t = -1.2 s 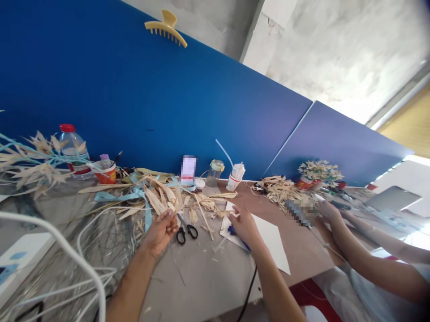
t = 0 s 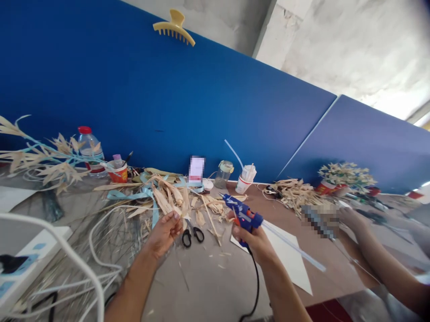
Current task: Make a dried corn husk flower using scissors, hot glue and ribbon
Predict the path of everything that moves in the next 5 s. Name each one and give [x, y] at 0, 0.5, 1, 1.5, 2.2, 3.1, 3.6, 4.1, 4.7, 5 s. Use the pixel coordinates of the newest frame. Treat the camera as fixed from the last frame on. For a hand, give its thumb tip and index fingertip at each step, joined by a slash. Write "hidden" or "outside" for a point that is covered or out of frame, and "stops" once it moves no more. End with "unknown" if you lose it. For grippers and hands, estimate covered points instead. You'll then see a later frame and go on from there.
blue hot glue gun: [246, 216] [216, 218] [214, 219] [211, 220] [211, 221] [216, 218] [213, 220] [214, 219] [221, 212] [231, 216]
right hand: [234, 226]/[230, 216] [211, 229]/[207, 229] [209, 231]/[209, 233] [208, 232]/[207, 234] [207, 233]/[206, 234] [209, 229]/[209, 232] [207, 231]/[207, 233] [207, 231]/[206, 234] [215, 222]/[214, 217] [232, 226]/[232, 219]

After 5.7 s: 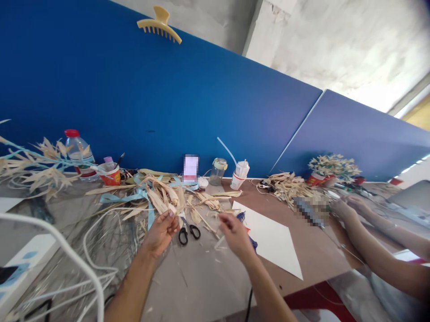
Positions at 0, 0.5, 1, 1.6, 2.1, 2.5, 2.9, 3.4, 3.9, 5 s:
left hand: [177, 212]/[171, 222] [176, 211]/[175, 213] [177, 211]/[175, 213] [176, 209]/[173, 213] [175, 210]/[174, 213] [176, 213]/[174, 215] [176, 210]/[174, 214] [171, 207]/[171, 209] [174, 210]/[168, 213] [178, 210]/[175, 214]
right hand: [220, 223]/[217, 216] [178, 217]/[176, 214] [179, 218]/[176, 217] [178, 218]/[177, 213] [178, 219]/[177, 214] [178, 219]/[177, 216] [181, 216]/[181, 212] [194, 209]/[193, 205] [208, 207]/[204, 205] [200, 212]/[199, 210]

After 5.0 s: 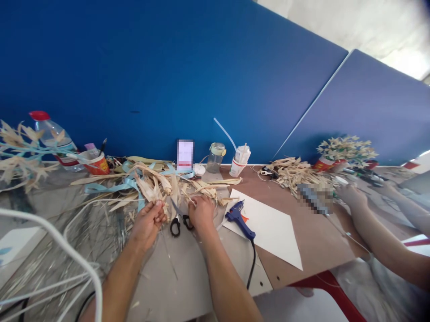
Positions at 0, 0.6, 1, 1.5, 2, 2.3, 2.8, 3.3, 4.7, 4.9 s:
left hand: [164, 201]/[162, 206] [155, 198]/[148, 206] [163, 201]/[154, 206] [162, 201]/[158, 203] [163, 201]/[161, 204] [163, 201]/[161, 204] [164, 201]/[162, 205] [171, 203]/[171, 205] [179, 209]/[174, 212] [179, 210]/[175, 212]
right hand: [193, 202]/[192, 199] [190, 206]/[192, 202] [198, 199]/[198, 194] [179, 207]/[176, 200] [185, 205]/[180, 201] [195, 208]/[189, 201] [191, 203]/[193, 204] [186, 198]/[183, 202] [183, 198]/[183, 202] [187, 195]/[184, 202]

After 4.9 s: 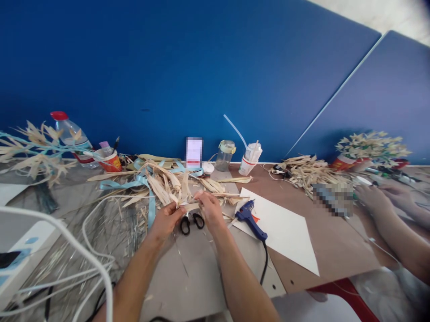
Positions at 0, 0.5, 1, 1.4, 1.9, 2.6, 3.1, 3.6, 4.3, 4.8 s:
black-handled scissors: [189, 217] [189, 217] [189, 217] [189, 217] [189, 217] [189, 217] [189, 217] [189, 217] [189, 215] [191, 205]
long pale corn husk leaf: [185, 185] [185, 185] [185, 185] [185, 185] [185, 185] [185, 185] [185, 185] [185, 185] [185, 185] [195, 180]
left hand: [189, 208]/[185, 210] [188, 208]/[185, 208] [180, 201]/[177, 206] [182, 201]/[179, 203] [183, 202]/[179, 203] [183, 203]/[181, 205] [178, 200]/[174, 206] [177, 201]/[175, 204] stops
right hand: [197, 193]/[194, 200] [211, 187]/[213, 189] [188, 203]/[191, 208] [185, 202]/[185, 208] [185, 203]/[185, 209] [186, 203]/[185, 209] [201, 207]/[205, 201] [214, 196]/[217, 184] [192, 223]/[195, 218] [197, 208]/[194, 205]

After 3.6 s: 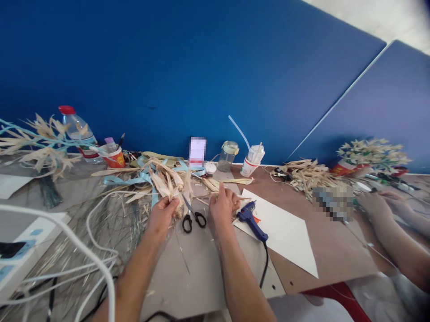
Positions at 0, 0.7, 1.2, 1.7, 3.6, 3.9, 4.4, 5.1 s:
black-handled scissors: [191, 214] [194, 212] [197, 203] [191, 204] [178, 213] [176, 214] stops
long pale corn husk leaf: [187, 185] [187, 185] [199, 179] [203, 184] stops
left hand: [181, 198]/[179, 201] [181, 198]/[178, 201] [181, 197]/[178, 199] [187, 200]/[185, 202] [170, 193]/[161, 203] stops
right hand: [217, 195]/[220, 184] [195, 221]/[197, 217] [199, 206]/[196, 203] [191, 201]/[194, 204] [177, 223]/[174, 216] [177, 223]/[174, 218] [176, 223]/[173, 219] [175, 223]/[173, 223]

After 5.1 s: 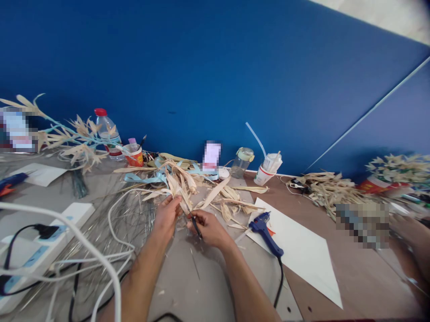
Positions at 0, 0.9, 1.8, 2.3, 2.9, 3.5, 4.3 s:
black-handled scissors: [193, 218] [195, 217] [218, 198] [214, 201] stops
left hand: [185, 195]/[179, 201] [188, 199]/[182, 204] [202, 206]/[198, 214] [199, 203]/[197, 209] [199, 203]/[193, 208] [199, 200]/[191, 206] [202, 205]/[196, 205]
right hand: [188, 225]/[186, 224] [189, 222]/[186, 220] [209, 202]/[213, 195] [205, 208]/[210, 198] stops

